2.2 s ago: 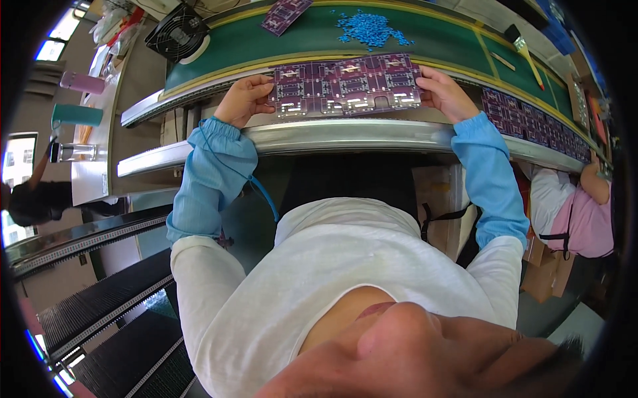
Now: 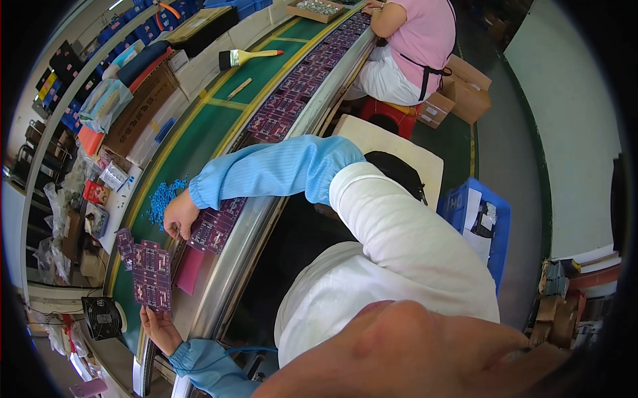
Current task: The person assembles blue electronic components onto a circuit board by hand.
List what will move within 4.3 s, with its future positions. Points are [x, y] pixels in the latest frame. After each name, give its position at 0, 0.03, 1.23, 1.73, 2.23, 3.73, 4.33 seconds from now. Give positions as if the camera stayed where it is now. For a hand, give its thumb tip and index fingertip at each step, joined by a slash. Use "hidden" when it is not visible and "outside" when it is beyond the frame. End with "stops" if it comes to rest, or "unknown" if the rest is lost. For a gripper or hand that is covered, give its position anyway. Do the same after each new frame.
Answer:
purple circuit board panel: [152, 276] [152, 276] [164, 228] [194, 285] [184, 286] [202, 261] [202, 261]
left hand: [146, 310]/[144, 303] [146, 311]/[144, 303] [161, 293]/[150, 276] [176, 298]/[171, 284] [180, 315]/[169, 301] [161, 223]/[158, 222] [161, 223]/[159, 222]
right hand: [188, 243]/[179, 242] [189, 243]/[179, 242] [172, 228]/[173, 226] [184, 240]/[187, 239] [171, 194]/[171, 194] stops

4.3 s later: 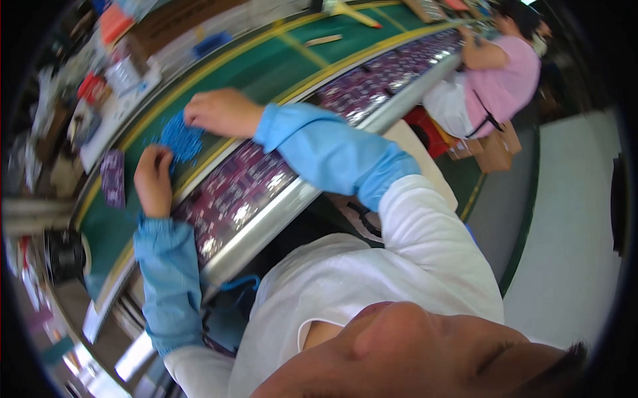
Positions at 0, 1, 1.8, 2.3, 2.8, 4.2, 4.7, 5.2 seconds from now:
left hand: [166, 156]/[164, 153] [216, 165]/[215, 156] [212, 162]/[212, 151] [194, 158]/[195, 142] [191, 158]/[194, 154] [205, 171]/[203, 162] [205, 174]/[203, 164] [164, 158]/[159, 155]
right hand: [192, 126]/[191, 125] [224, 121]/[223, 114] [244, 141]/[238, 138] [243, 145]/[238, 143] [255, 129]/[252, 125] [250, 128]/[247, 124] [246, 127]/[245, 122] [203, 133]/[198, 121]

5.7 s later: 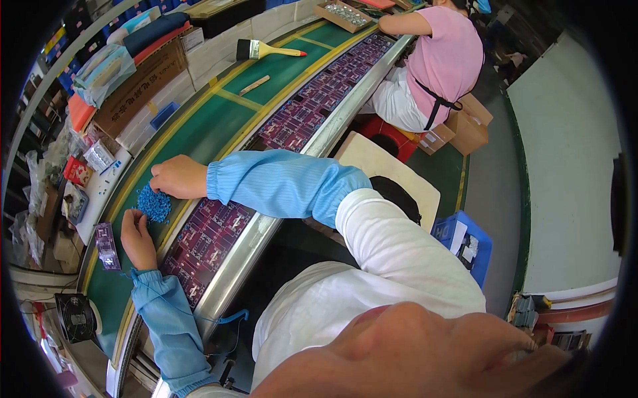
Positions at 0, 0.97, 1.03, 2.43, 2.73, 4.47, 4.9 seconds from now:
right hand: [163, 191]/[159, 191] [156, 203]/[156, 200] [159, 198]/[159, 195] [589, 266]/[589, 258] [576, 314]/[578, 308] [566, 339]/[566, 339] [584, 298]/[586, 296]

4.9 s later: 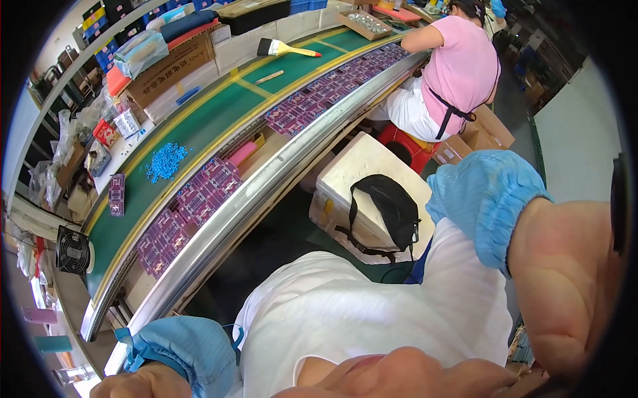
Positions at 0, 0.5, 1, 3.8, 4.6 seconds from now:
right hand: [589, 303]/[591, 300] [452, 320]/[447, 332] [295, 138]/[292, 177] [179, 147]/[180, 145] [178, 148]/[179, 146]

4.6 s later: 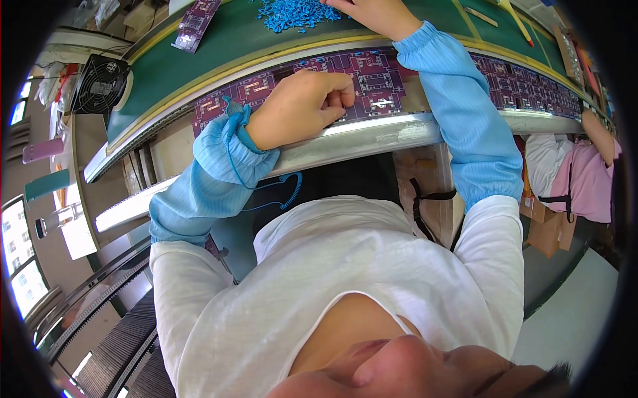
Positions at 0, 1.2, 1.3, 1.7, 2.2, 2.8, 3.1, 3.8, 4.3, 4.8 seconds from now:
left hand: [339, 113]/[343, 106] [336, 117]/[341, 113] [336, 117]/[341, 112] [281, 20]/[277, 12] [278, 14]/[279, 8] [277, 11]/[278, 7] [271, 12]/[273, 5] [247, 18]/[252, 13] [236, 52]/[236, 52] [306, 118]/[313, 109]
right hand: [330, 1]/outside [378, 109]/[374, 104] [378, 110]/[373, 105] [380, 113]/[375, 109] [398, 108]/[393, 101] [396, 109]/[391, 105] [397, 112]/[391, 107] [307, 7]/[304, 3] [300, 1]/outside outside

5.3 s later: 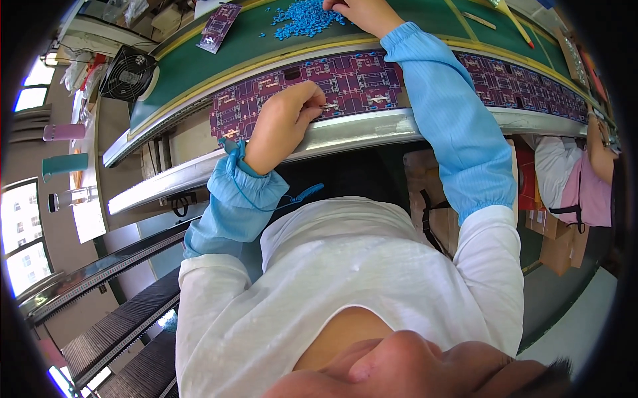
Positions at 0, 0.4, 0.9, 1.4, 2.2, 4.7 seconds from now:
left hand: [317, 112]/[319, 102] [316, 112]/[319, 102] [317, 112]/[320, 102] [322, 114]/[323, 105] [460, 362]/[498, 349] [282, 27]/[282, 22]
right hand: [333, 8]/[331, 7] [335, 7]/[333, 5] [337, 6]/[336, 5] [339, 8]/[339, 5] [345, 11]/[339, 8] [341, 56]/[338, 54]

